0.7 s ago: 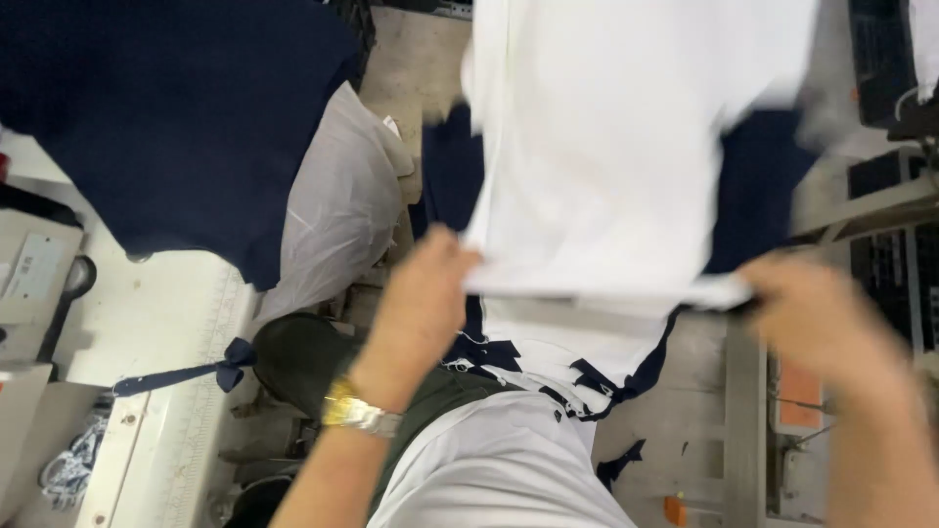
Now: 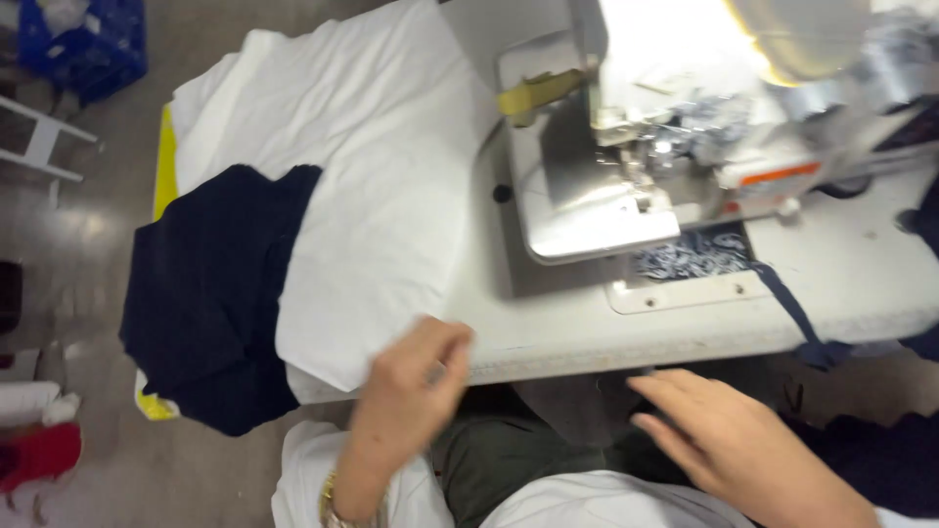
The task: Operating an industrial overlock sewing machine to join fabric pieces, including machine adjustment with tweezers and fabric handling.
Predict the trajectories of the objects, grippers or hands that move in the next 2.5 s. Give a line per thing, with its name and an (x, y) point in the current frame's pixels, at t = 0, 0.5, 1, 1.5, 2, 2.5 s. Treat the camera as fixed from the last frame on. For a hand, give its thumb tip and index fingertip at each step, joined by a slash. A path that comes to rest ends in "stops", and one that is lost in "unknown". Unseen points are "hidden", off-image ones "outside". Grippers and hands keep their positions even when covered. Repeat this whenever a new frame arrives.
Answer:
white fabric panel: (374, 176) (344, 189) (321, 188) (321, 195) (291, 158) (373, 239)
left hand: (466, 347)/(472, 344) (390, 307)/(398, 305) (376, 309)/(386, 315) (280, 258)/(294, 271) (153, 252)/(171, 247) (524, 488)/(509, 490)
right hand: (644, 429)/(632, 385) (435, 346)/(404, 316) (385, 326)/(427, 324) (435, 333)/(449, 336) (299, 107)/(332, 123) (541, 228)/(524, 218)

